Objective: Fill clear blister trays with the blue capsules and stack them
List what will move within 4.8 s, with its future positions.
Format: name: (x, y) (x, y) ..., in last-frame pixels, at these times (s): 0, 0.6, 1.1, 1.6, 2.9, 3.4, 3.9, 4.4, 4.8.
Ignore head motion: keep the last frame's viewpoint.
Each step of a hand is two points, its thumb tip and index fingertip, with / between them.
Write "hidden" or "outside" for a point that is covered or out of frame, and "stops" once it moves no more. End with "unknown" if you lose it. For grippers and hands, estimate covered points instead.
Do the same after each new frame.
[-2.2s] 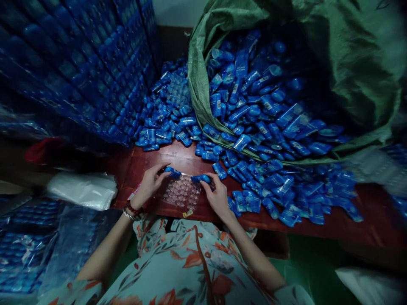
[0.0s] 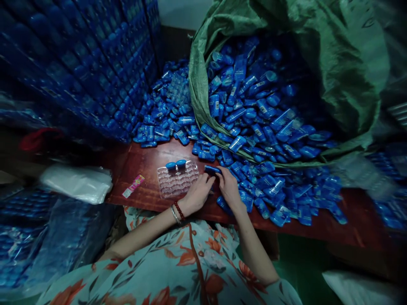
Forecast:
clear blister tray: (178, 180) (178, 184) (183, 177) (180, 181) (180, 181) (186, 182) (204, 179) (200, 176) (200, 176)
small blue capsule bottle: (210, 178) (171, 172) (176, 168) (199, 163) stops
small blue capsule bottle: (212, 170) (183, 169) (208, 165) stops
small blue capsule bottle: hidden hidden hidden (229, 205) (172, 173) (182, 175) (199, 168) stops
small blue capsule bottle: hidden hidden hidden (235, 195) (187, 174) (193, 176) (210, 169) stops
small blue capsule bottle: hidden hidden hidden hidden hidden hidden hidden (240, 196) (222, 204)
small blue capsule bottle: hidden hidden hidden hidden hidden hidden hidden (246, 202) (237, 204)
left hand: (211, 189)/(216, 178) (165, 178)/(174, 171) (178, 182)/(186, 175) (225, 206)/(226, 198) (166, 179)/(174, 171) (178, 181)/(186, 174) (198, 174)/(203, 167) (241, 205)/(244, 190) (217, 205)/(226, 204)
right hand: (219, 173)/(215, 168) (188, 171)/(181, 170) (214, 185)/(209, 175) (237, 200)/(235, 193) (194, 179)/(184, 175) (196, 180)/(189, 178) (218, 179)/(212, 170) (247, 208)/(252, 196) (237, 205)/(237, 198)

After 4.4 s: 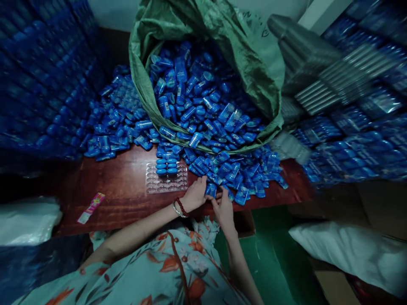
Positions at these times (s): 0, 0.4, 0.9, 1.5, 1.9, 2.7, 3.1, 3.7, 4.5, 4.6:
small blue capsule bottle: (207, 188) (189, 200) (158, 179) stops
small blue capsule bottle: (212, 191) (204, 196) (175, 177) (169, 178) stops
small blue capsule bottle: hidden hidden hidden hidden hidden (189, 159) (185, 170) (154, 186) stops
small blue capsule bottle: hidden hidden hidden hidden hidden (211, 184) (216, 187) (169, 185) stops
left hand: (208, 195)/(208, 181) (184, 202)/(192, 199) (150, 184)/(158, 177) (153, 185)/(161, 179) (153, 183)/(162, 175) (195, 171)/(194, 166) (187, 179)/(191, 177) (146, 192)/(153, 185) (150, 189)/(161, 183) (148, 190)/(159, 182)
right hand: (213, 197)/(217, 185) (204, 197)/(204, 191) (179, 181)/(173, 175) (175, 181)/(167, 178) (180, 182)/(177, 174) (207, 187)/(212, 181) (213, 188)/(216, 182) (174, 187)/(168, 183) (171, 187)/(162, 184) (172, 187)/(163, 184)

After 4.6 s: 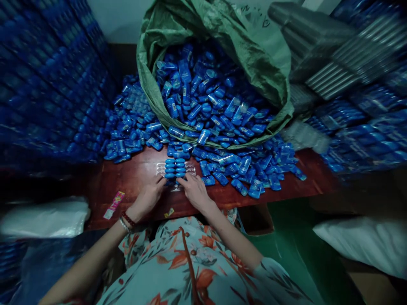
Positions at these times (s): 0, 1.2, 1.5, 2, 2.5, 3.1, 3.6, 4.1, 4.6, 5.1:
clear blister tray: (176, 176) (176, 176) (176, 176) (176, 176) (174, 171) (178, 186) (179, 190) stops
small blue capsule bottle: (169, 181) (172, 194) stops
small blue capsule bottle: (181, 180) (183, 194) stops
small blue capsule bottle: hidden (207, 193) (169, 189) (170, 186) (169, 183) (170, 192) (171, 200) stops
small blue capsule bottle: hidden (223, 184) (207, 187) (184, 184) (181, 182) (183, 200) stops
small blue capsule bottle: hidden hidden hidden hidden hidden (205, 166) (205, 166) (205, 171) (188, 163) (154, 174)
small blue capsule bottle: hidden hidden hidden hidden hidden (240, 184) (240, 184) (217, 187) (212, 186) (193, 171)
left hand: (162, 187)/(172, 179) (205, 196)/(207, 190) (170, 190)/(168, 187) (163, 191)/(171, 185) (169, 191)/(174, 184) (175, 181)/(171, 166) (202, 167)/(201, 166) (206, 177)/(205, 161) (184, 158)/(185, 154) (151, 174)/(151, 170)
right hand: (184, 183)/(175, 181) (220, 188)/(219, 178) (208, 185)/(207, 185) (192, 187)/(183, 183) (182, 189)/(176, 184) (177, 190)/(184, 170) (239, 189)/(240, 184) (214, 191)/(220, 181) (212, 192)/(210, 181) (196, 172)/(191, 168)

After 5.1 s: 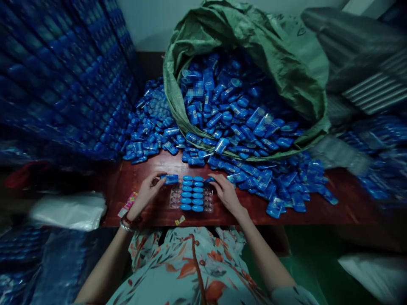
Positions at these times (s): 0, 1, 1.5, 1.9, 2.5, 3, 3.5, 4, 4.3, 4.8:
small blue capsule bottle: (169, 179) (173, 180) (178, 179) (176, 175) (164, 175) (172, 178) stops
small blue capsule bottle: hidden hidden hidden hidden hidden hidden hidden (193, 157) (190, 161) (150, 183)
small blue capsule bottle: hidden hidden hidden hidden hidden hidden hidden (213, 164) (215, 169) (211, 191)
left hand: (166, 179)/(165, 174) (167, 185)/(168, 181) (171, 179)/(175, 180) (176, 167)/(171, 167) (167, 174)/(166, 167) (169, 180)/(176, 178) (173, 182)/(177, 181) (195, 161)/(189, 156) (191, 163)/(188, 158) (151, 184)/(146, 177)
right hand: (212, 181)/(206, 176) (210, 183)/(203, 179) (209, 182)/(204, 181) (209, 182)/(204, 181) (210, 183)/(203, 180) (209, 183)/(202, 180) (206, 184)/(200, 181) (217, 166)/(217, 160) (215, 171)/(214, 168) (216, 195)/(216, 190)

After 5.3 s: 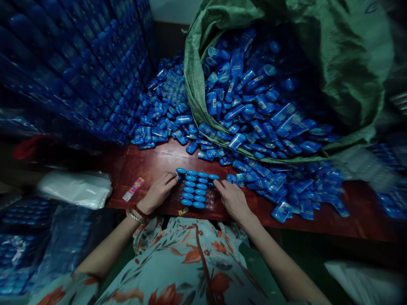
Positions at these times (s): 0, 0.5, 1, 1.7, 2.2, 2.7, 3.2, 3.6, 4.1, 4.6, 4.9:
clear blister tray: (194, 191) (193, 192) (194, 190) (194, 190) (194, 190) (202, 181) stops
small blue capsule bottle: (179, 177) (179, 176) (189, 166) stops
small blue capsule bottle: (213, 183) (212, 182) (220, 174) stops
small blue capsule bottle: hidden hidden (235, 175) (193, 187) (175, 184) (188, 173) stops
small blue capsule bottle: hidden hidden (252, 170) (230, 195) (214, 188) (218, 179) stops
small blue capsule bottle: hidden hidden hidden hidden hidden (181, 138) (184, 145) (184, 150) (180, 179) (185, 179) (185, 177)
small blue capsule bottle: hidden hidden hidden (251, 195) (251, 195) (251, 195) (250, 192) (243, 194) (221, 185) stops
left hand: (175, 183)/(181, 180) (177, 180)/(184, 175) (239, 182)/(242, 173) (185, 193)/(189, 185) (169, 186)/(176, 181) (188, 178)/(193, 175) (189, 152)/(191, 148) (184, 156)/(190, 149) (173, 183)/(177, 178) (185, 182)/(190, 182) (180, 182)/(190, 176)
right hand: (222, 190)/(213, 182) (218, 189)/(211, 177) (252, 177)/(245, 171) (234, 200)/(231, 191) (218, 192)/(212, 190) (219, 182)/(213, 181) (249, 195)/(251, 188) (242, 201)/(241, 190) (231, 191)/(219, 184) (226, 189)/(216, 187) (226, 189)/(218, 183)

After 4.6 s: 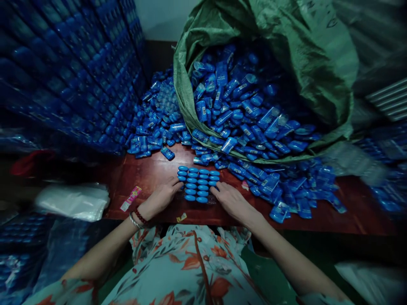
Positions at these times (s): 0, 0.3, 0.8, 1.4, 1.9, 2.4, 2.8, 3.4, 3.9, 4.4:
small blue capsule bottle: (168, 153) (168, 153) (170, 155) (162, 189) (166, 192) (173, 188) (174, 185) (177, 185) (178, 188) (178, 192)
small blue capsule bottle: hidden hidden hidden (231, 169) (226, 199) (223, 199) (224, 198) (212, 204) (214, 195) (213, 191)
left hand: (180, 188)/(185, 188) (176, 189)/(185, 182) (173, 157)/(173, 151) (163, 193)/(163, 186) (174, 196)/(170, 190) (173, 192)/(175, 187) (172, 190)/(179, 186) (169, 190)/(179, 189) (172, 194)/(182, 189) (170, 198)/(181, 193)
right hand: (221, 192)/(211, 192) (221, 192)/(213, 187) (230, 193)/(222, 184) (229, 174)/(228, 167) (228, 197)/(227, 192) (225, 202)/(225, 196) (224, 205)/(226, 193) (216, 207)/(216, 200) (220, 198)/(216, 191) (220, 195)/(212, 194)

